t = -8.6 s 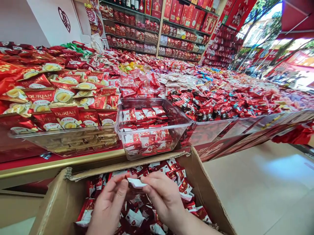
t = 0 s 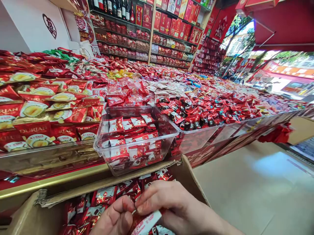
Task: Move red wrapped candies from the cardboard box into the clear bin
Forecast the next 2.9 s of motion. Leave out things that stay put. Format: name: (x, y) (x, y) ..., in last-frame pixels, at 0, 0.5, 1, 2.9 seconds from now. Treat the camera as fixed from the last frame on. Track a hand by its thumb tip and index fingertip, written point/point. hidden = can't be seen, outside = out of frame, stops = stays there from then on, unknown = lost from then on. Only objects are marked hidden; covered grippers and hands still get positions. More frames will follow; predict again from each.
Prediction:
red and white wrapped candy: (146, 223) (182, 132) (157, 121) hidden
right hand: (153, 218)/(137, 217) (188, 141)/(175, 134) (161, 116)/(162, 118) (160, 145)/(157, 146)

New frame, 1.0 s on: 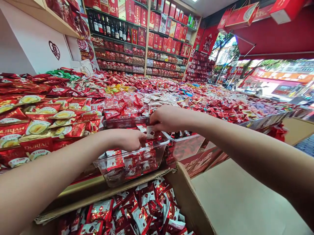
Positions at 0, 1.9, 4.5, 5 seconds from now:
left hand: (140, 150)/(151, 148) (137, 160)/(140, 161) unknown
right hand: (154, 127)/(155, 128) (155, 154)/(153, 155) (148, 136)/(152, 139) outside

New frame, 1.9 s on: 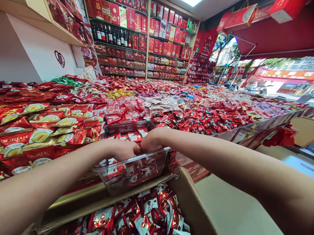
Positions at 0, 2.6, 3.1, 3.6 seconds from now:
right hand: (157, 160)/(155, 160) (150, 141)/(154, 144) outside (133, 226)/(135, 218)

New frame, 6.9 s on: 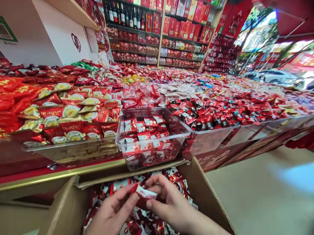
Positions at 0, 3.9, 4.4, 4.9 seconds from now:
right hand: (146, 208)/(148, 192) (158, 128)/(161, 129) (175, 224)/(182, 226) (153, 185)/(158, 193)

